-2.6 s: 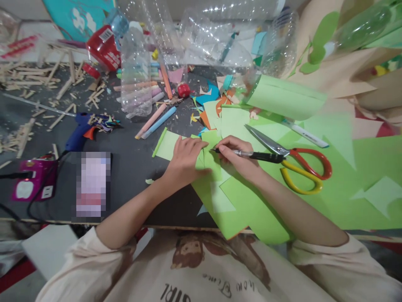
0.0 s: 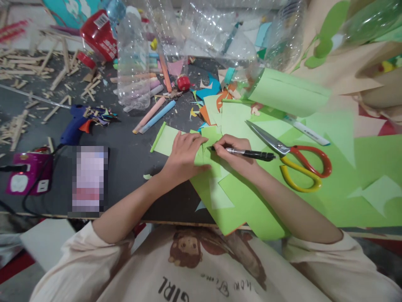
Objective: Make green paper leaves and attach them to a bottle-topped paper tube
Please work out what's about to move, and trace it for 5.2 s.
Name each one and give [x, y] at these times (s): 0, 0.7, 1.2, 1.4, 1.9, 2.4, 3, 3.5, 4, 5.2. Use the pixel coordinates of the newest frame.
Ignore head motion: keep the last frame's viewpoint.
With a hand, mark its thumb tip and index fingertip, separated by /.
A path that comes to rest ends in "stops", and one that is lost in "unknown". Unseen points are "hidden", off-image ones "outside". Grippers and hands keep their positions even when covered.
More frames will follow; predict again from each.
black pen: [242, 152] [244, 150] [248, 147] [258, 143] [255, 144] [242, 154] [251, 145] [255, 146] stops
right hand: [214, 147]/[218, 154] [219, 145]/[223, 153] [223, 144]/[229, 152] [227, 143]/[232, 152] [226, 144]/[232, 153] [214, 154]/[218, 159] [222, 151]/[225, 158] [224, 149]/[231, 158] [224, 150]/[229, 159] [226, 147]/[233, 155]

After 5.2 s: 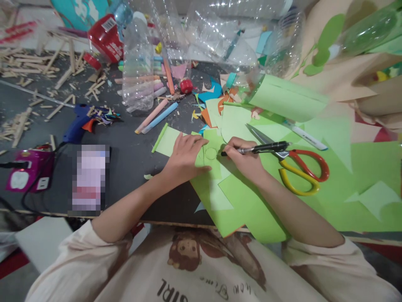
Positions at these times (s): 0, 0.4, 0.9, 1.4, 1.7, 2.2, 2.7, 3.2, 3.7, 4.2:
black pen: [254, 150] [253, 150] [254, 150] [257, 151] [258, 151] [240, 161] [240, 162] [240, 162] [247, 156] [240, 161]
right hand: [226, 149]/[233, 157] [226, 149]/[234, 157] [227, 148]/[233, 156] [228, 148]/[233, 157] [228, 144]/[229, 153] [214, 153]/[223, 163] [215, 154]/[224, 164] [213, 156]/[221, 165] [215, 151]/[221, 161] [212, 157]/[218, 164]

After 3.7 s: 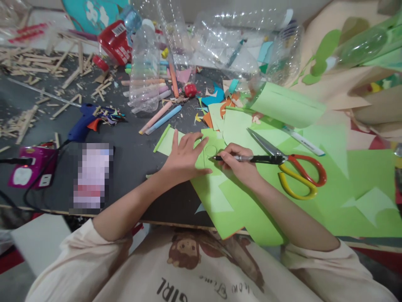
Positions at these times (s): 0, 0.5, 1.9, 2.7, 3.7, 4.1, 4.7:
black pen: [247, 159] [241, 163] [241, 161] [243, 158] [243, 157] [258, 155] [250, 156]
left hand: [213, 170]/[207, 140] [210, 172]/[209, 142] [202, 167]/[209, 142] [202, 167]/[210, 143] [203, 167]/[209, 142] stops
right hand: [217, 153]/[222, 163] [213, 159]/[219, 166] [213, 161]/[218, 167] [214, 165]/[223, 172] [219, 165]/[228, 171] [223, 146]/[222, 151] [221, 152]/[218, 157]

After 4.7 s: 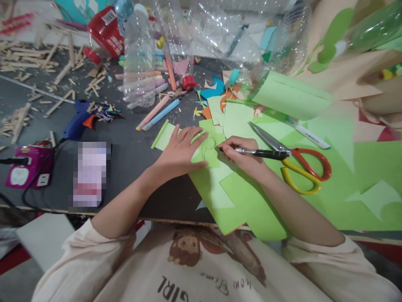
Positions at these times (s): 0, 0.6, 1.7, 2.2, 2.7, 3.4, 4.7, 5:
right hand: [221, 147]/[218, 153] [224, 148]/[222, 155] [223, 150]/[222, 158] [224, 153]/[224, 160] [224, 151]/[222, 158] [223, 156]/[223, 165] [220, 160]/[220, 168] [223, 151]/[222, 158]

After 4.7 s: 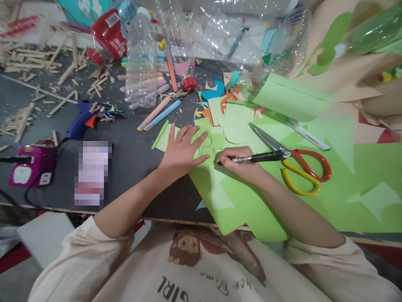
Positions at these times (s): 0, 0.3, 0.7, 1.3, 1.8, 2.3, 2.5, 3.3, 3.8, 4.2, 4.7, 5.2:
black pen: [249, 159] [257, 150] [264, 145] [253, 152] [245, 152] [244, 152] [243, 151] [241, 153] stops
small green paper piece with leaf outlines: [205, 148] [205, 148] [205, 163] [204, 165] [205, 163] stops
left hand: [208, 155]/[207, 134] [208, 155]/[207, 134] [208, 168]/[217, 151] [204, 185]/[213, 172] [205, 185]/[215, 171] [204, 182]/[215, 171] stops
right hand: [221, 161]/[220, 169] [223, 152]/[223, 158] [235, 135]/[230, 145] [218, 150]/[227, 157] [215, 152]/[225, 160] [214, 152]/[221, 159] [215, 154]/[223, 161] [212, 152]/[220, 159] [212, 149]/[219, 156] [213, 148]/[219, 154] [215, 145]/[222, 152] [212, 148]/[219, 156]

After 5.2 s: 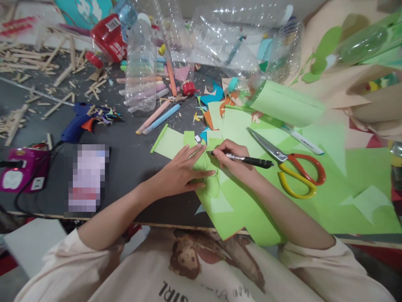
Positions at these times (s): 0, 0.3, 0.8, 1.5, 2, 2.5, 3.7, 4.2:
black pen: [240, 159] [253, 152] [252, 158] [249, 158] [254, 155] [251, 153] stops
right hand: [212, 152]/[218, 159] [221, 147]/[225, 157] [217, 155]/[226, 165] [219, 155]/[227, 165] [222, 149]/[228, 161] [219, 148]/[226, 160] [219, 148]/[229, 160] [218, 148]/[223, 159]

